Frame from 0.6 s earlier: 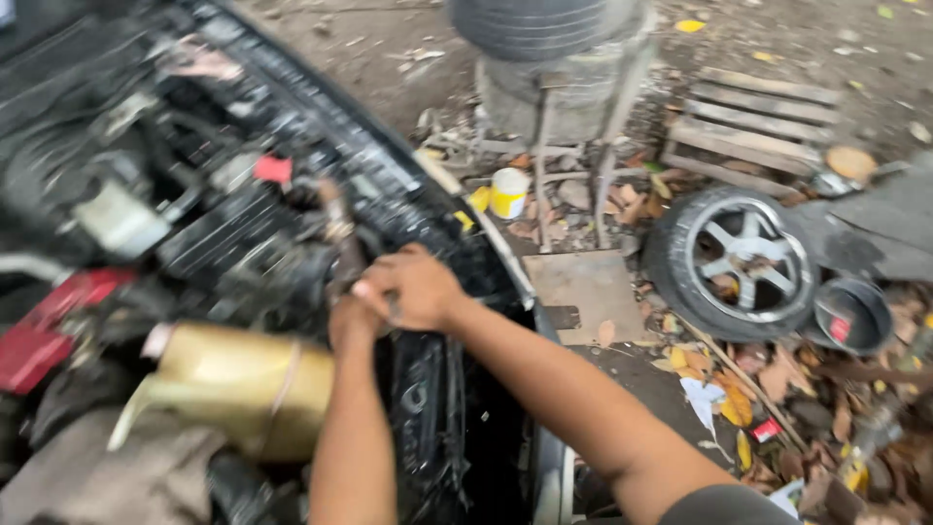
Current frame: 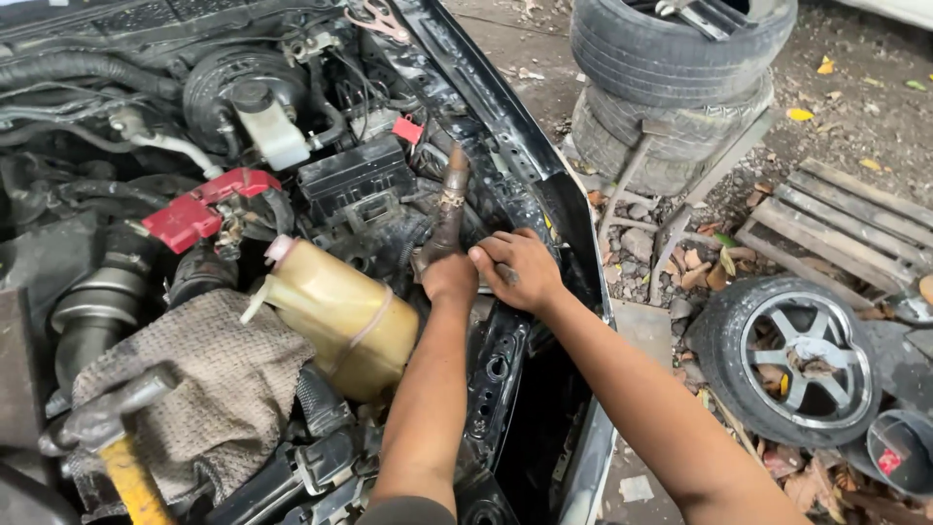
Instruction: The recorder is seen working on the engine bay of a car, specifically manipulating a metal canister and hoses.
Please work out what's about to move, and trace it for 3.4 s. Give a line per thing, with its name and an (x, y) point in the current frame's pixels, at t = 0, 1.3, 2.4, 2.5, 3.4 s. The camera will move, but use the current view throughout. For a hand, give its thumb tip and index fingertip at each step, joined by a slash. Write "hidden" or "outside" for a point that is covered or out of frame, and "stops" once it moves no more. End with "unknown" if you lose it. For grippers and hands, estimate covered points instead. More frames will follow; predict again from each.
rusty metal cylinder (hydraulic jack): (448, 216) (452, 214) (455, 187) stops
dark bent metal rod: (503, 270) (494, 259) (484, 246) stops
left hand: (465, 266)/(458, 268) (457, 254)/(475, 276) (465, 218)/(443, 217) stops

